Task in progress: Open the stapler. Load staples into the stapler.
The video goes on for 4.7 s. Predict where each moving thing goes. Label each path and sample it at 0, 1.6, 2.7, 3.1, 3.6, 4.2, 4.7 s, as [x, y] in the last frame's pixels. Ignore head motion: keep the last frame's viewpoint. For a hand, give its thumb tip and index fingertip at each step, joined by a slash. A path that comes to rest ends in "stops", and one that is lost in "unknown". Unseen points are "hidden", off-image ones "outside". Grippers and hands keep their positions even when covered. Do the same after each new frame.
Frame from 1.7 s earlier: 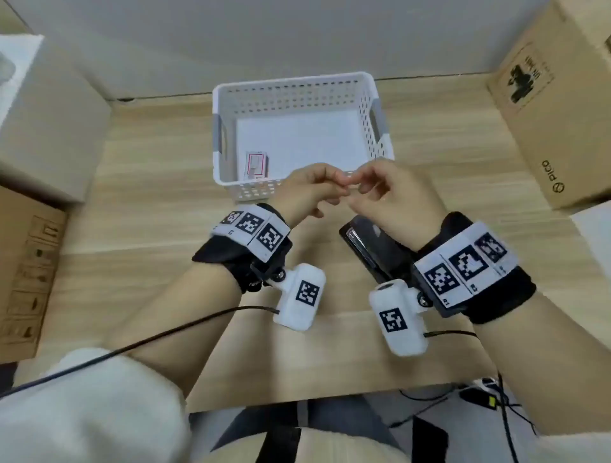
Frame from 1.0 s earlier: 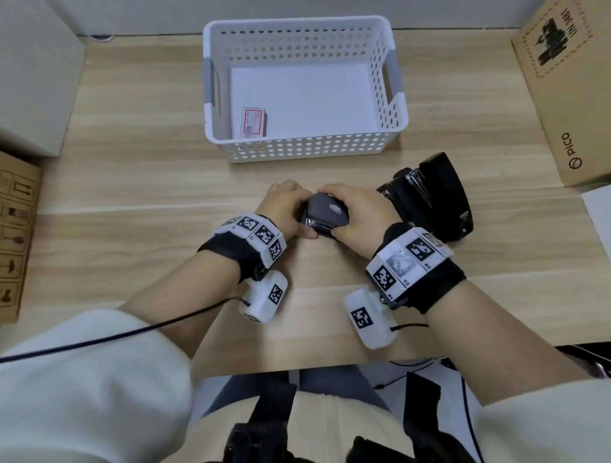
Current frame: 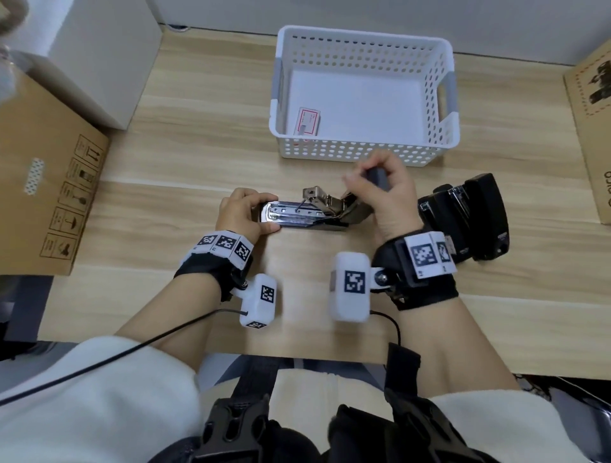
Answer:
large gray and black stapler: [323, 210] [307, 196] [314, 205] stops
red and white staple box: [307, 122] [302, 119] [243, 138] [218, 182] [220, 172] [217, 164] [215, 166]
left hand: [276, 226]/[276, 196] [278, 226]/[277, 198] [225, 151]/[237, 149] [234, 175]/[238, 139] [229, 173]/[217, 154] [225, 189]/[221, 155] [222, 191]/[220, 165]
right hand: [340, 179]/[363, 169] [298, 134]/[314, 116] [258, 126]/[261, 114] [231, 163]/[237, 149] [252, 174]/[262, 173] [266, 168]/[251, 167] [262, 169]/[261, 174]

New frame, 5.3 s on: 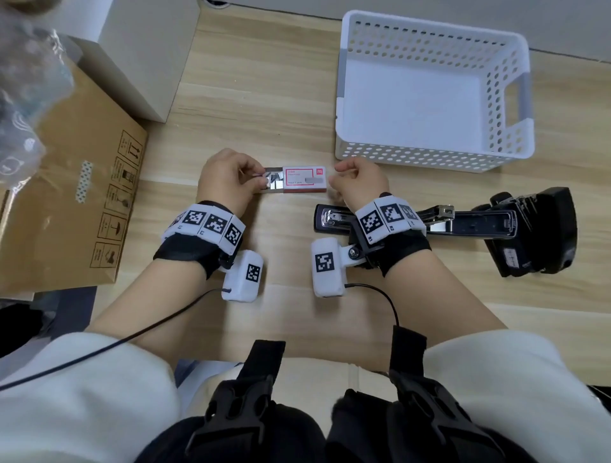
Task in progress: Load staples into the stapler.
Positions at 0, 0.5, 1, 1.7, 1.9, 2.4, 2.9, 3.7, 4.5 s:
large gray and black stapler: [425, 222] [425, 222] [411, 235] [413, 231] [414, 232] [419, 234] [416, 231] [413, 230] [410, 230]
red and white staple box: [295, 179] [317, 195] [333, 201] [375, 217] stops
short silver staple strip: hidden hidden hidden hidden hidden [342, 185] [343, 214] [340, 214] hidden
left hand: [266, 179]/[262, 170] [268, 179]/[269, 175] [279, 181]/[275, 176] [305, 165]/[306, 163] [329, 171]/[333, 166] [345, 192]/[345, 174] [344, 220]/[348, 201] [343, 223]/[340, 201] [342, 211]/[340, 201]
right hand: [332, 176]/[333, 167] [384, 164]/[382, 148] [419, 217]/[409, 202] [415, 212]/[407, 201] stops

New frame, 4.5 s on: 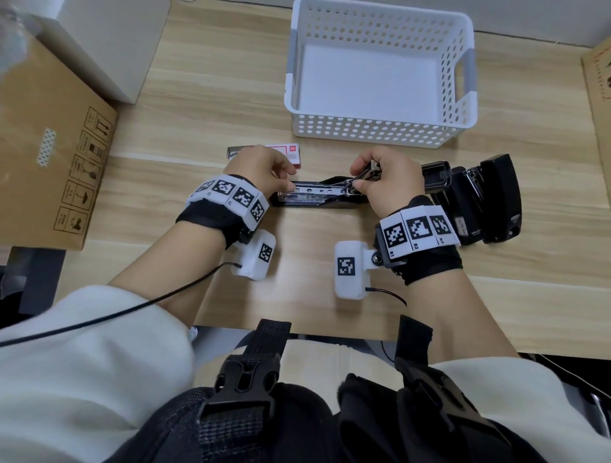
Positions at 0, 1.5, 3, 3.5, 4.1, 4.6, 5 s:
left hand: [295, 183]/[294, 174] [259, 144]/[271, 139] [309, 198]/[305, 177] [306, 183]/[304, 167] [238, 153]/[242, 145] [248, 160]/[248, 153] [250, 162]/[247, 157]

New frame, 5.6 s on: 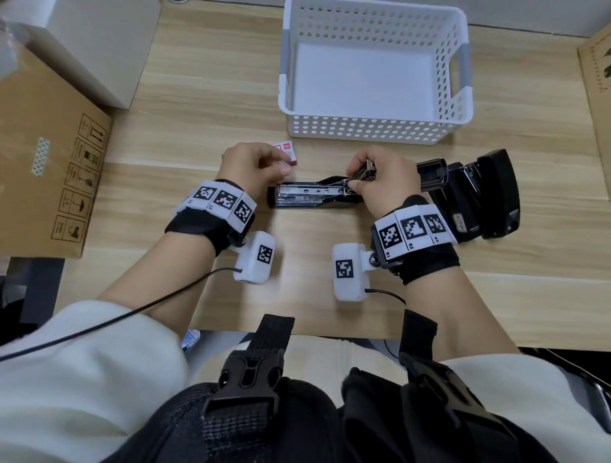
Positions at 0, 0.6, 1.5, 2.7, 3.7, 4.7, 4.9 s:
red and white staple box: [283, 153] [283, 153] [283, 153] [261, 159] [268, 161] stops
short silver staple strip: [284, 164] [308, 186] hidden hidden hidden hidden hidden
left hand: [287, 170]/[287, 161] [314, 191]/[309, 176] [316, 186]/[315, 169] [230, 163]/[234, 158] [274, 162]/[275, 157] [320, 191]/[323, 178] [318, 193]/[323, 173]

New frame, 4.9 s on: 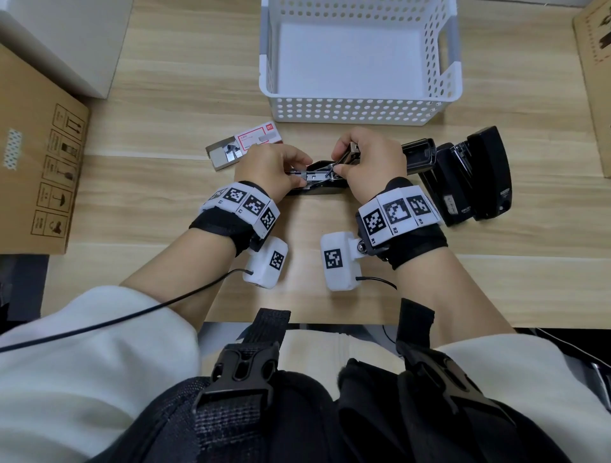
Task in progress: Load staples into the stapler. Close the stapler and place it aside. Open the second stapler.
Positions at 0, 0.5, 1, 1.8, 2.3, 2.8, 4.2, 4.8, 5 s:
large gray and black stapler: [327, 178] [327, 178] [328, 177] [341, 173] [323, 171] [295, 166] [136, 161] [136, 167] [136, 167]
slim black stapler: [446, 186] [446, 186] [446, 186] [446, 186] [446, 186] [446, 186] [446, 186] [441, 168] [439, 176]
left hand: [305, 179]/[310, 158] [303, 190]/[306, 158] [292, 186]/[296, 172] [283, 186]/[280, 172] [281, 182]/[295, 169] [280, 194]/[280, 192] [124, 129]/[101, 104] [378, 170]/[391, 143] [404, 186]/[424, 151]
right hand: [336, 165]/[333, 156] [336, 166]/[333, 156] [336, 164]/[333, 155] [390, 173]/[392, 136] [345, 156]/[326, 123] [280, 184]/[281, 152] [167, 168]/[163, 149] [434, 170]/[439, 142] [443, 192]/[447, 158]

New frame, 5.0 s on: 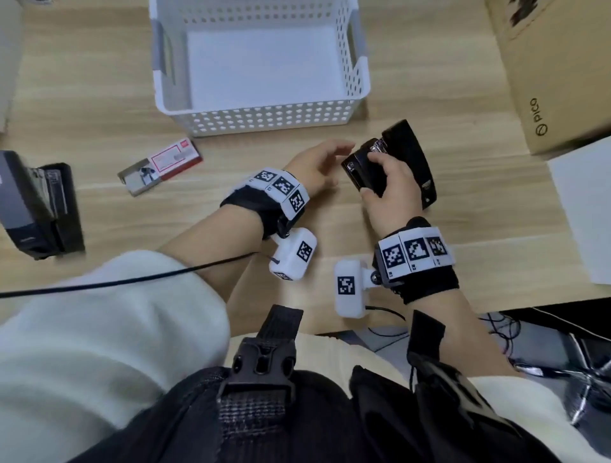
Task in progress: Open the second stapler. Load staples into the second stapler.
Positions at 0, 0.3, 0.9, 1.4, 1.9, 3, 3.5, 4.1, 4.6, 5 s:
red and white staple box: [160, 166] [160, 166] [160, 166] [160, 166] [160, 166] [160, 163] [155, 164] [146, 165] stops
slim black stapler: [366, 172] [359, 173] [233, 202] [226, 196] [255, 197] stops
short silver staple strip: hidden hidden hidden hidden hidden hidden hidden [147, 167] [172, 174] hidden
left hand: [333, 186]/[349, 148] [334, 193]/[348, 153] [244, 217]/[232, 195] [212, 215]/[201, 198] [209, 212]/[199, 194] [136, 172]/[140, 175] [130, 173]/[137, 188] [140, 169]/[148, 165] [169, 189]/[178, 167] [183, 176]/[191, 174]
right hand: [368, 189]/[368, 154] [362, 190]/[362, 150] [237, 212]/[208, 185] [206, 176]/[207, 161] [301, 174]/[295, 169] [225, 204]/[218, 188] [225, 205]/[218, 190] [224, 206]/[218, 192] stops

